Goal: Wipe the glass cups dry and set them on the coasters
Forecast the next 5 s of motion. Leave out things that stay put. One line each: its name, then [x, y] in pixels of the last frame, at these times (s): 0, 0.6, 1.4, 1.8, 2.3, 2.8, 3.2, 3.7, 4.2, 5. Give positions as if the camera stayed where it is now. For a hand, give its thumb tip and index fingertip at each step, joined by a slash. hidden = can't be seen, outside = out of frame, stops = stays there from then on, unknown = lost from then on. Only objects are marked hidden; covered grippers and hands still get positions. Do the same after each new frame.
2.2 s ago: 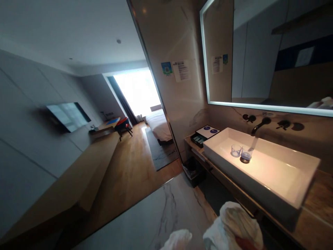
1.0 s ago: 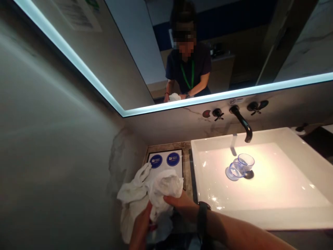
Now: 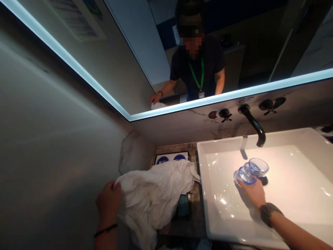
white towel: [153, 194] [154, 180] [151, 199] [161, 199] [162, 202] [159, 202] [154, 206] [153, 207] [152, 208] [162, 206]
blue-tinted glass cup: [246, 176] [234, 176] [240, 172] [236, 173] [214, 179] [211, 194] [210, 187] [212, 190] [208, 185] [203, 181]
left hand: [118, 182]/[115, 182] [184, 171]/[188, 173] [149, 176]/[150, 174] [207, 197]/[211, 190] [220, 191]/[222, 187] [210, 207]/[210, 204] [207, 198]/[216, 191] unknown
right hand: [238, 179]/[246, 177] [234, 185]/[238, 174] [245, 180]/[241, 163] [239, 165]/[232, 171] [213, 176]/[213, 172] [205, 176]/[211, 190] [210, 198]/[204, 172] [207, 176]/[216, 195] [202, 173]/[209, 181] [198, 189]/[193, 175]

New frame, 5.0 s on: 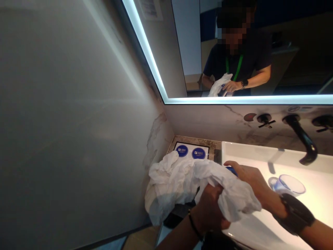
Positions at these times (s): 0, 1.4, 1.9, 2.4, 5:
white towel: [190, 182] [175, 180] [169, 174] hidden [197, 171]
blue-tinted glass cup: [229, 174] [238, 153] [228, 168] [228, 180] [200, 148]
blue-tinted glass cup: [289, 186] [289, 186] [289, 186] [289, 186] [281, 203]
left hand: [241, 210]/[245, 199] [198, 173]/[202, 170] [208, 173]/[215, 162] unknown
right hand: [227, 178]/[224, 164] [244, 148]/[239, 159] [234, 155]/[233, 174] [230, 171]/[231, 172] [305, 221]/[261, 185]

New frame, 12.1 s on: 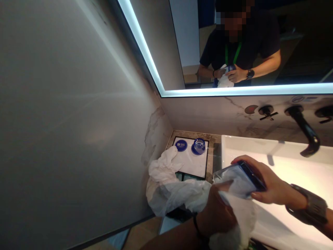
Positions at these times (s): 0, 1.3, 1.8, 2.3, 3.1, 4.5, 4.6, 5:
white towel: [180, 193] [179, 190] [181, 181] [184, 189] [176, 187] [172, 188] [170, 189] [163, 187]
blue-tinted glass cup: [239, 181] [229, 166] [235, 163] [238, 168] [236, 172] [220, 168] [219, 168] [178, 146]
left hand: [254, 208]/[248, 197] [225, 163]/[229, 160] [192, 164]/[192, 157] [228, 191]/[223, 161] [238, 191]/[251, 177] [233, 192]/[235, 186] [223, 196]/[227, 193] [139, 184]/[143, 178]
right hand: [247, 194]/[234, 163] [236, 173]/[232, 164] [232, 168]/[239, 151] [244, 164]/[242, 176] [237, 165]/[236, 166] [233, 177]/[228, 164] [225, 174]/[222, 162] [176, 150]/[183, 143]

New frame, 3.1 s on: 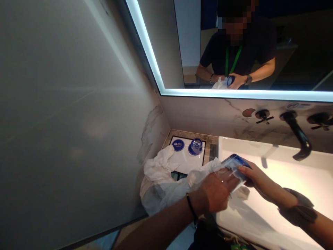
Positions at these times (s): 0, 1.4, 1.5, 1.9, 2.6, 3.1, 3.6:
white towel: [172, 187] [169, 188] [166, 190] [158, 187] [169, 176] [173, 176] [174, 177]
blue-tinted glass cup: [233, 173] [217, 169] [216, 169] [175, 146] [174, 142] stops
left hand: [234, 192]/[247, 178] [230, 193]/[232, 187] [220, 197]/[224, 194] [134, 184]/[138, 178] [172, 149]/[167, 141] [183, 160]/[186, 153] [168, 160]/[171, 151]
right hand: [234, 166]/[233, 167] [230, 178]/[225, 165] [222, 175]/[219, 163] [173, 150]/[180, 143] [180, 140]/[169, 139] [177, 145]/[172, 139] [174, 146]/[172, 138]

